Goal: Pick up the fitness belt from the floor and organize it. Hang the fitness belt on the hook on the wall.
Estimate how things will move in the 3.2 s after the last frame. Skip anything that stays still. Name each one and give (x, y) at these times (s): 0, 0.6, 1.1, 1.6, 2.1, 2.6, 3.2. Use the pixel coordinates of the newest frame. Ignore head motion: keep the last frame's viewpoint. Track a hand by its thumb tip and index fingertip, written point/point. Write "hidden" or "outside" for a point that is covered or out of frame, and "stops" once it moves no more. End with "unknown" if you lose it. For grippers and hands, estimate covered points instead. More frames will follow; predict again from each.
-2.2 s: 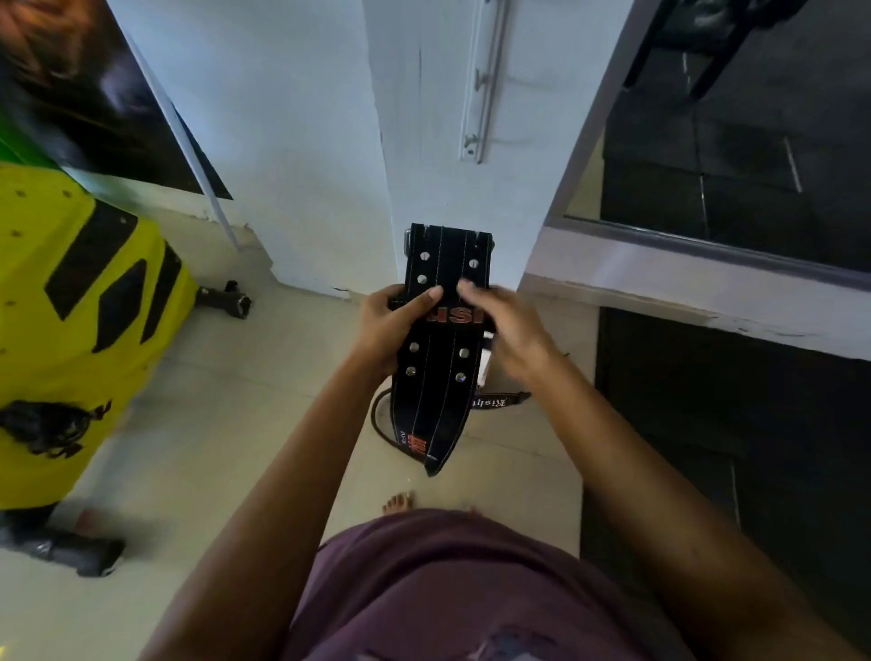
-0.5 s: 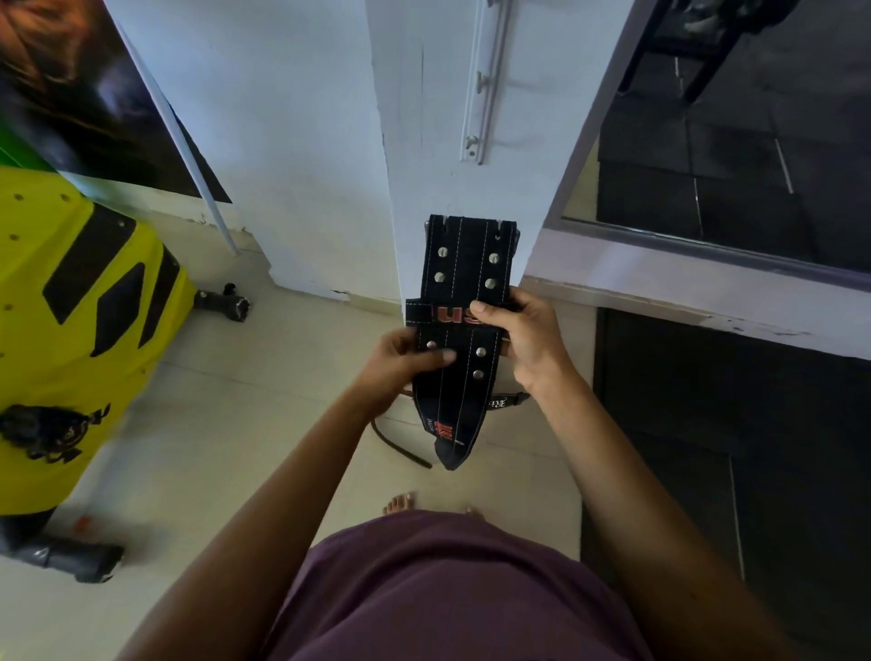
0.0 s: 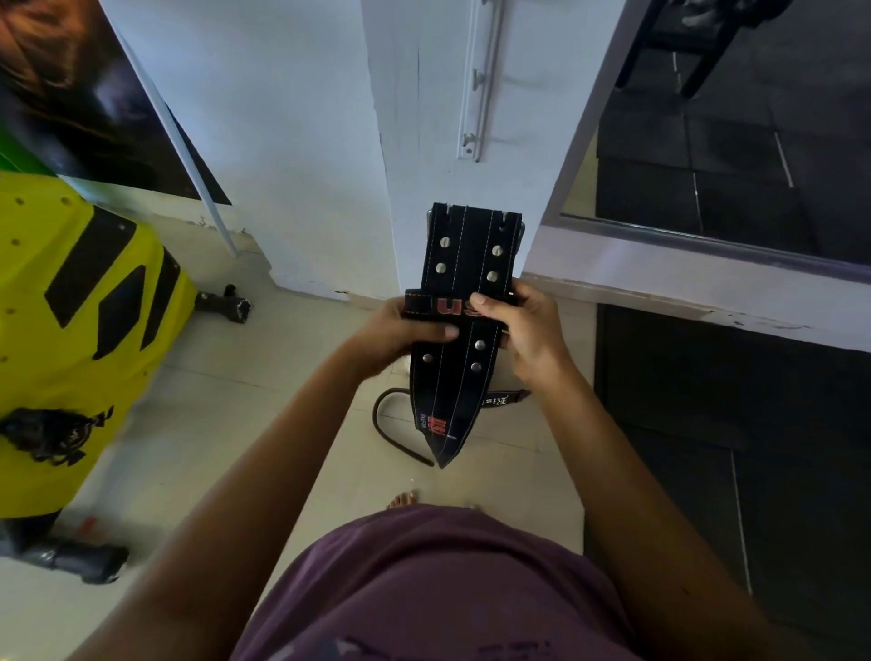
wide black USI weightlifting belt: (453, 368) (446, 399) (457, 278) outside outside outside (473, 31)
left hand: (448, 341)/(451, 321) (447, 249)/(457, 265) outside/(471, 38) unknown
right hand: (473, 304)/(477, 285) (484, 250)/(472, 259) (519, 9)/(498, 36) unknown

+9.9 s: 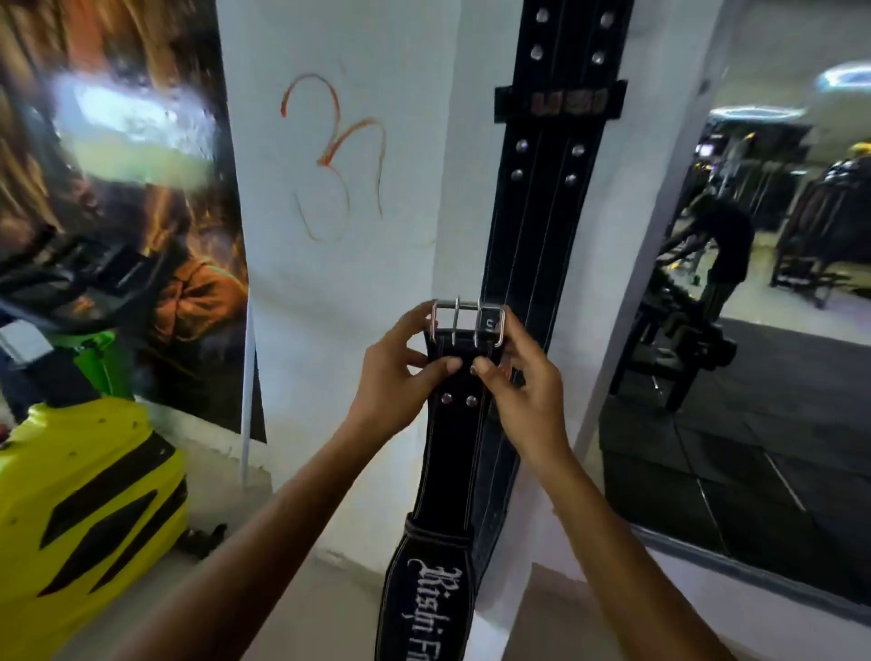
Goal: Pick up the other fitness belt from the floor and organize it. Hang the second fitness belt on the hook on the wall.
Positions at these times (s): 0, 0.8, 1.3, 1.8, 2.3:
black Rishi Fitness leather belt: (435, 559) (548, 179) (544, 170) (542, 211) (528, 241)
left hand: (455, 361)/(440, 302) outside outside outside (538, 65)/(538, 5)
right hand: (477, 359)/(505, 306) outside outside outside (572, 30)/outside

